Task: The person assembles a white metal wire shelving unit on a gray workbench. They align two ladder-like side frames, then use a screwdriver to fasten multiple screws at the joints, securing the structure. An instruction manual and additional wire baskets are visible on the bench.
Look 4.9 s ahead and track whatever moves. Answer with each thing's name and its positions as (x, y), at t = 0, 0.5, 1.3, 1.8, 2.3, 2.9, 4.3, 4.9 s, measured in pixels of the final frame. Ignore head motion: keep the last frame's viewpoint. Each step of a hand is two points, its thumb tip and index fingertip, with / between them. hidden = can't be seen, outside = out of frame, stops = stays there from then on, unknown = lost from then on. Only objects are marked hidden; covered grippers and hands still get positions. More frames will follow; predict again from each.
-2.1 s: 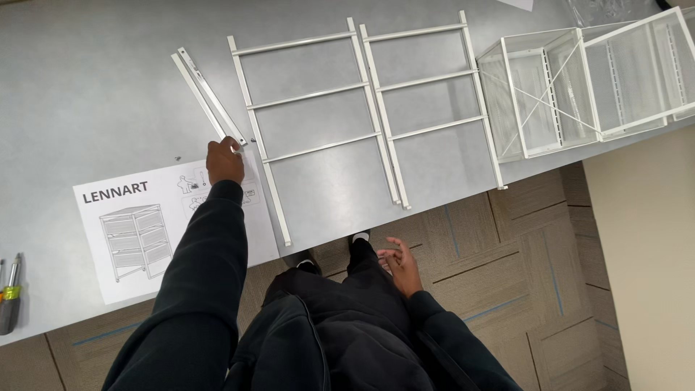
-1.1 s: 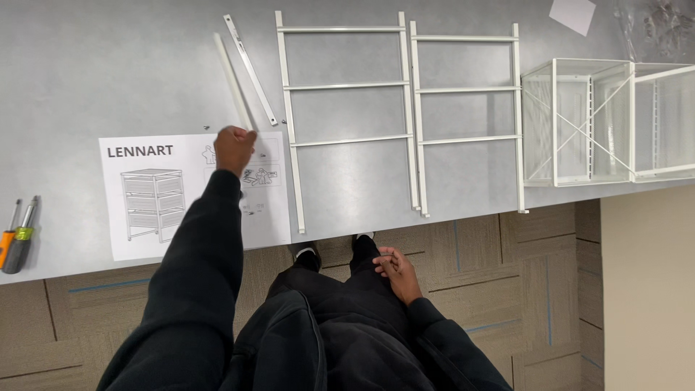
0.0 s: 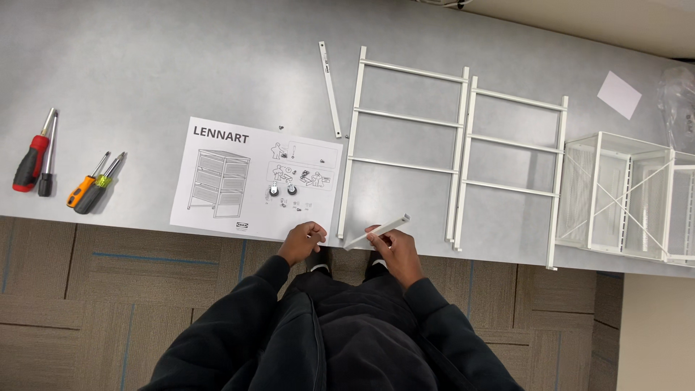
short white metal crossbar: (377, 232) (362, 237) (345, 242) (342, 243) (339, 245) (331, 252) (346, 244) (346, 244)
short white metal crossbar: (330, 89) (330, 89) (330, 89) (330, 89) (324, 87) (322, 92) (521, 245) (487, 242)
left hand: (322, 236)/(325, 236) (316, 245)/(319, 245) (348, 250)/(358, 228) (356, 241)/(366, 244) (354, 240)/(358, 239) (352, 249)/(348, 233) (354, 241)/(357, 233) (350, 237)/(353, 231)
right hand: (366, 234)/(369, 237) (353, 239)/(352, 235) (343, 244)/(344, 239) (349, 237)/(354, 237) (338, 132)/(341, 122) (332, 129)/(334, 132) (471, 236)/(470, 237) (458, 234)/(458, 237)

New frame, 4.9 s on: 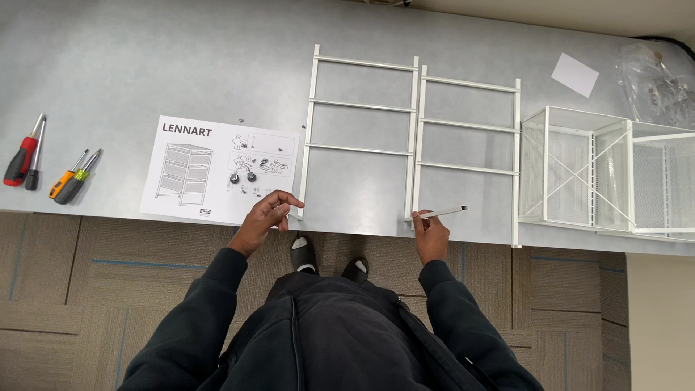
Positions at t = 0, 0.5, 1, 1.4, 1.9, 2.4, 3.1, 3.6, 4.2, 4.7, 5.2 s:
white ladder-like side frame: (468, 149) (468, 149) (468, 149) (468, 149) (468, 149) (465, 146) (493, 135) (533, 150) (552, 153) (691, 149) (599, 90)
left hand: (289, 204)/(297, 202) (288, 204)/(298, 205) (289, 203)/(298, 205) (287, 202)/(297, 205) (267, 205)/(276, 195) (276, 246)/(275, 237) (334, 265)/(338, 261) (340, 259)/(344, 256) (351, 257)/(356, 255) (438, 228)/(444, 226) (404, 181)/(409, 179)
right hand: (415, 213)/(418, 217) (413, 212)/(419, 219) (468, 213)/(437, 206) (456, 210)/(433, 211) (451, 212)/(439, 212) (405, 226)/(413, 227) (468, 227)/(475, 215) (566, 255)/(558, 229) (598, 227)/(598, 240) outside outside/(663, 289)

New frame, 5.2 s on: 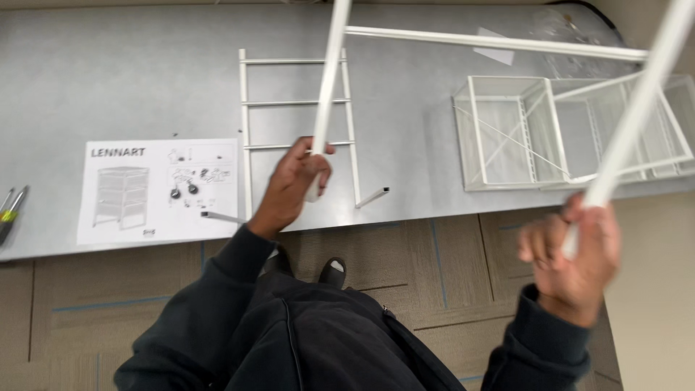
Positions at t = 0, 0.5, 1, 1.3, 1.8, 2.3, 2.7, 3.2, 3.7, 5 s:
white ladder-like side frame: (494, 43) (295, 24) (294, 40) (299, 48) (299, 67) (293, 71) (289, 73) (293, 75) (294, 75) (305, 74)
left hand: (321, 156)/(331, 156) (218, 176)/(225, 170) (217, 178)/(224, 174) (218, 169)/(225, 165) (219, 168)/(229, 167) (222, 178)/(225, 171) (222, 181)/(224, 174) (223, 180)/(227, 171) (218, 179)/(226, 166) (229, 189)/(240, 185)
right hand: (593, 209)/(567, 214) (407, 142)/(395, 158) (399, 150)/(389, 165) (395, 150)/(385, 166) (388, 155)/(380, 170) (385, 154)/(377, 169) (382, 153)/(373, 169) (382, 154)/(374, 168) (379, 154)/(372, 164) (378, 189)/(397, 177)

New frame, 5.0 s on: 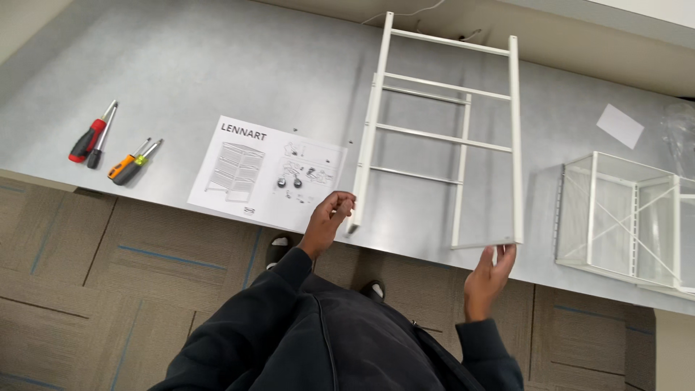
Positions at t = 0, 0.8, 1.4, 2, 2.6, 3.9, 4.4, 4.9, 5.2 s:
short white metal crossbar: (353, 228) (353, 228) (353, 228) (353, 228) (353, 228) (343, 227) (419, 240) (450, 246) (443, 242)
short white metal crossbar: (483, 244) (483, 244) (483, 244) (483, 244) (483, 244) (471, 245) (461, 248) (422, 240) (410, 235)
white ladder-like side frame: (417, 157) (417, 157) (417, 157) (417, 157) (417, 157) (402, 150) (413, 135) (398, 119) (392, 115)
white ladder-like side frame: (445, 115) (445, 115) (445, 115) (445, 115) (445, 115) (456, 117) (529, 137) (515, 140) (505, 140)
screwdriver with black and yellow-green handle: (139, 162) (136, 160) (183, 163) (271, 205) (297, 242) (364, 171) (531, 206) (568, 243) (558, 242)
left hand: (350, 202)/(356, 200) (161, 182)/(143, 166) (205, 184)/(206, 175) (295, 170)/(297, 164) (302, 160)/(306, 162) (345, 211)/(341, 212) (361, 194)/(361, 209) (378, 186)/(377, 202) (377, 180)/(377, 196)
right hand: (491, 246)/(510, 238) (296, 236)/(296, 234) (251, 219)/(258, 215) (281, 240)/(288, 236) (295, 272)/(301, 270) (363, 204)/(375, 205) (501, 233)/(515, 232) (528, 250)/(544, 250) (521, 245)/(535, 246)

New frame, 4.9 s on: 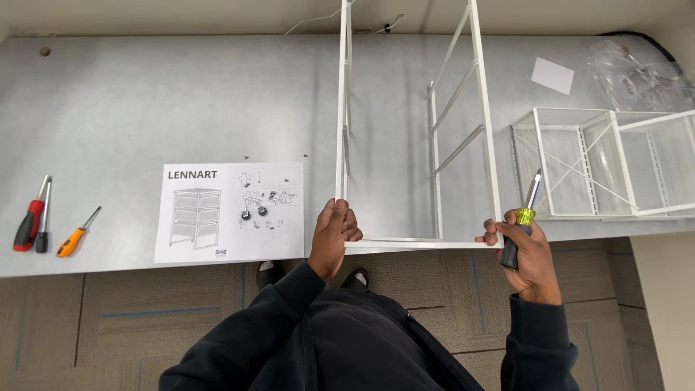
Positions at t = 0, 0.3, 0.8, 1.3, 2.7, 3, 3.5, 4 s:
short white metal crossbar: (421, 244) (415, 241) (413, 235) stops
short white metal crossbar: (396, 240) (384, 237) (385, 234) (385, 234) (380, 231) stops
screwdriver with black and yellow-green handle: (525, 218) (515, 215) (505, 196) (504, 199) (395, 280) (358, 302) (336, 319) (331, 315)
left hand: (339, 201)/(343, 217) (337, 196)/(341, 211) (336, 189)/(339, 203) (333, 187)/(338, 199) (253, 211)/(251, 207) (257, 194)/(253, 185) (256, 182)/(257, 181) (259, 191)/(255, 188)
right hand: (495, 225)/(510, 222) (489, 221)/(502, 219) (484, 203)/(493, 199) (482, 206)/(492, 202) (382, 281)/(384, 278) (344, 300)/(347, 305) (322, 315)/(325, 318) (318, 311)/(318, 316)

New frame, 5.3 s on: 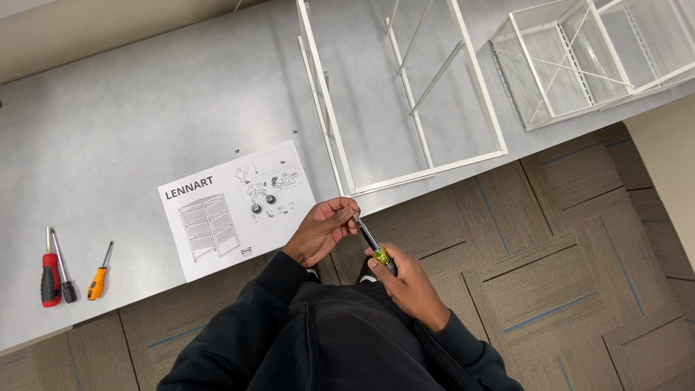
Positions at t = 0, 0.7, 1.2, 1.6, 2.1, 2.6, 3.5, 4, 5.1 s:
screwdriver with black and yellow-green handle: (381, 255) (384, 254) (378, 252) (377, 252) (374, 242) stops
small dark screw: (355, 215) (361, 215) (361, 213) (361, 207) (361, 201) (356, 201) stops
left hand: (352, 211)/(359, 211) (358, 210)/(365, 209) (357, 206)/(364, 205) (361, 205)/(369, 204) (360, 195)/(374, 193) (359, 195)/(371, 193) (350, 183)/(364, 178) (350, 184)/(364, 179) (350, 185)/(362, 184)
right hand: (370, 261)/(365, 253) (372, 258)/(368, 253) (372, 257)/(385, 256) (372, 252)/(367, 257) (372, 241)/(364, 241) (366, 241)/(361, 241) (363, 245)/(370, 244) (376, 244)/(370, 249) (377, 257)/(382, 259)

